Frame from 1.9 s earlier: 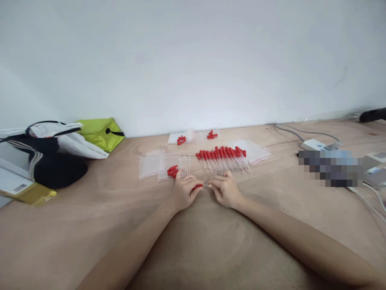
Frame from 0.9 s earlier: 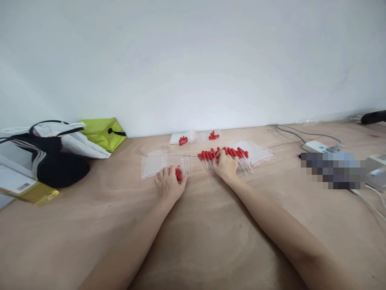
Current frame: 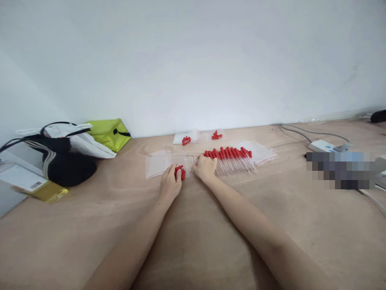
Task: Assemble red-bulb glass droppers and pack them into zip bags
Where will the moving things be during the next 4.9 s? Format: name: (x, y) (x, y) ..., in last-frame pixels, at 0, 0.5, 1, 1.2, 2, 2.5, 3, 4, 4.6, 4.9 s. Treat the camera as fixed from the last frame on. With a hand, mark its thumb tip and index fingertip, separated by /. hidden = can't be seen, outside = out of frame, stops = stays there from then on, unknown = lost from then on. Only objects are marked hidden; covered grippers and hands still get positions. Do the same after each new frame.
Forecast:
red rubber bulb: hidden (180, 168) (204, 184) (203, 182) (203, 183) (203, 185) (205, 187) (204, 189) (222, 158) (224, 152)
clear glass dropper tube: (195, 165) (200, 164) (228, 174) (219, 179) (217, 181) (216, 183) (217, 184) (215, 186) (227, 167) (227, 162)
left hand: (178, 170)/(178, 165) (179, 170)/(180, 166) (200, 184)/(209, 183) (204, 184)/(207, 179) (206, 184)/(207, 184) (209, 189)/(208, 182) (208, 189)/(212, 185) (210, 190)/(210, 191) (201, 182)/(201, 172) (199, 182)/(199, 175)
right hand: (198, 163)/(199, 161) (206, 166)/(205, 165) (233, 177)/(228, 176) (227, 181)/(221, 181) (222, 182)/(216, 182) (221, 183)/(216, 184) (221, 184)/(215, 185) (217, 186)/(216, 191) (225, 162)/(224, 162) (223, 157)/(223, 158)

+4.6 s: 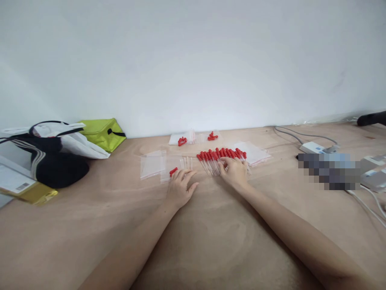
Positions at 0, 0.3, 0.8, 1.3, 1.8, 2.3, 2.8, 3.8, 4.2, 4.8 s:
red rubber bulb: hidden hidden hidden (175, 173) (187, 174) (196, 185) (199, 182) (197, 188) (197, 190) (195, 169)
clear glass dropper tube: hidden hidden hidden (192, 166) (202, 166) (212, 182) (211, 182) (210, 186) (209, 189) (206, 175)
left hand: (196, 183)/(197, 173) (195, 183)/(195, 176) (182, 175)/(177, 171) (182, 178)/(178, 178) (185, 176)/(184, 177) (198, 187)/(199, 182) (199, 184)/(202, 182) (202, 189)/(202, 191) (204, 192)/(202, 192) (190, 180)/(186, 168)
right hand: (221, 163)/(220, 163) (218, 158)/(219, 159) (205, 164)/(206, 165) (195, 166)/(197, 163) (207, 169)/(204, 165) (218, 184)/(215, 185) (217, 184)/(213, 185) (217, 187)/(211, 188) (213, 189)/(210, 192) (207, 176)/(206, 178)

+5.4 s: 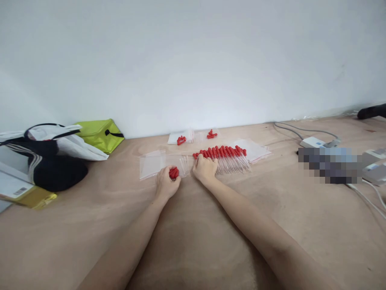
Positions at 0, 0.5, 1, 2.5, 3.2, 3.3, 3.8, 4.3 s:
red rubber bulb: hidden (174, 168) (171, 168) (201, 182) (200, 183) (200, 183) (201, 186) (199, 189)
clear glass dropper tube: hidden (191, 166) (191, 165) (215, 180) (213, 181) (213, 182) (212, 184) (211, 187)
left hand: (177, 177)/(176, 168) (179, 173)/(177, 168) (172, 171)/(175, 168) (201, 184)/(203, 182) (202, 184)/(204, 183) (202, 184)/(204, 184) (202, 186)/(205, 188) (203, 189)/(204, 189)
right hand: (198, 163)/(199, 162) (194, 164)/(196, 164) (194, 164)/(196, 165) (221, 183)/(218, 184) (220, 184)/(215, 183) (220, 184)/(214, 183) (221, 183)/(214, 184) (216, 186)/(214, 189)

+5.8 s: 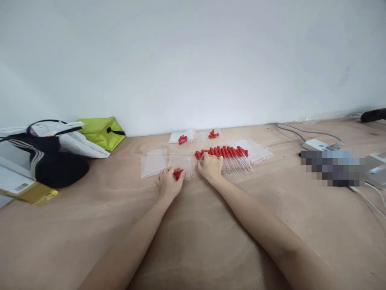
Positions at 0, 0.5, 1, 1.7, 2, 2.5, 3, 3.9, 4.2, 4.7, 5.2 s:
red rubber bulb: hidden (172, 173) (171, 173) (199, 183) (199, 184) (199, 182) (202, 186) (200, 187) (200, 190) (199, 172) (200, 155)
clear glass dropper tube: hidden (193, 165) (202, 166) (215, 183) (211, 185) (212, 182) (212, 186) (211, 185) (210, 188) (209, 180) (205, 163)
left hand: (183, 172)/(180, 170) (176, 171)/(175, 171) (175, 171)/(176, 173) (198, 184)/(199, 184) (199, 185)/(200, 183) (199, 183)/(200, 184) (202, 186)/(204, 189) (202, 187)/(204, 189) (203, 190)/(204, 191) (189, 172)/(189, 167) (177, 168)/(178, 168)
right hand: (201, 161)/(203, 160) (196, 165)/(198, 166) (204, 169)/(205, 169) (223, 182)/(224, 182) (214, 185)/(217, 183) (215, 181)/(217, 182) (214, 185)/(217, 187) (212, 184)/(214, 188) (210, 186)/(213, 191) (208, 180)/(210, 183) (204, 158)/(205, 162)

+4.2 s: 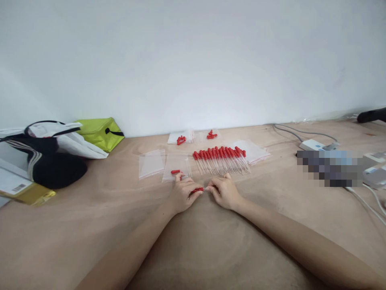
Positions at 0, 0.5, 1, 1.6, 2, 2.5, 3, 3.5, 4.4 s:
red rubber bulb: (198, 190) (197, 173) (198, 155) hidden hidden hidden hidden hidden hidden
clear glass dropper tube: (208, 188) (207, 181) (203, 164) hidden hidden hidden hidden hidden hidden
red rubber bulb: (176, 172) (176, 171) (176, 171) (174, 171) (176, 171) (195, 179) (198, 182) (200, 188) (196, 187)
clear glass dropper tube: hidden hidden hidden (190, 168) (189, 167) (210, 178) (210, 182) stops
left hand: (201, 191)/(202, 191) (187, 173)/(187, 168) (175, 169)/(176, 169) (178, 171)/(178, 172) (179, 172)/(178, 172) (194, 179)/(197, 177) (199, 183)/(201, 184) (202, 189)/(204, 191) (201, 187)/(201, 189)
right hand: (208, 186)/(210, 191) (206, 180)/(207, 183) (202, 158)/(203, 162) (190, 165)/(194, 168) (189, 166)/(193, 168) (217, 180)/(213, 179) (216, 184)/(213, 185) stops

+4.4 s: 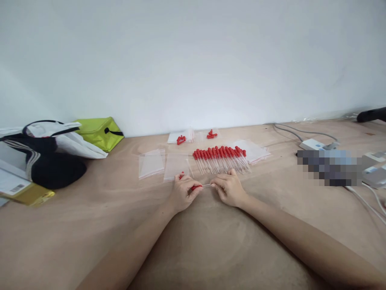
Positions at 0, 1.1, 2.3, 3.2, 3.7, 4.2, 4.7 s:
red rubber bulb: (197, 187) (210, 160) hidden hidden hidden hidden hidden
clear glass dropper tube: (209, 184) (215, 168) hidden hidden hidden hidden hidden
red rubber bulb: (181, 176) (181, 176) (179, 176) (198, 179) (198, 183) (198, 189) (200, 189)
clear glass dropper tube: (189, 167) (189, 167) (188, 168) (209, 179) (207, 183) (208, 187) (208, 188)
left hand: (201, 187)/(201, 189) (187, 177)/(178, 169) (183, 175)/(182, 177) (198, 180)/(200, 179) (200, 183)/(201, 185) (202, 189)/(202, 191) (203, 189)/(203, 191)
right hand: (214, 184)/(212, 187) (208, 160)/(209, 165) (190, 166)/(193, 164) (213, 181)/(208, 180) (213, 182)/(207, 184) (212, 185)/(210, 189) (208, 187)/(207, 190)

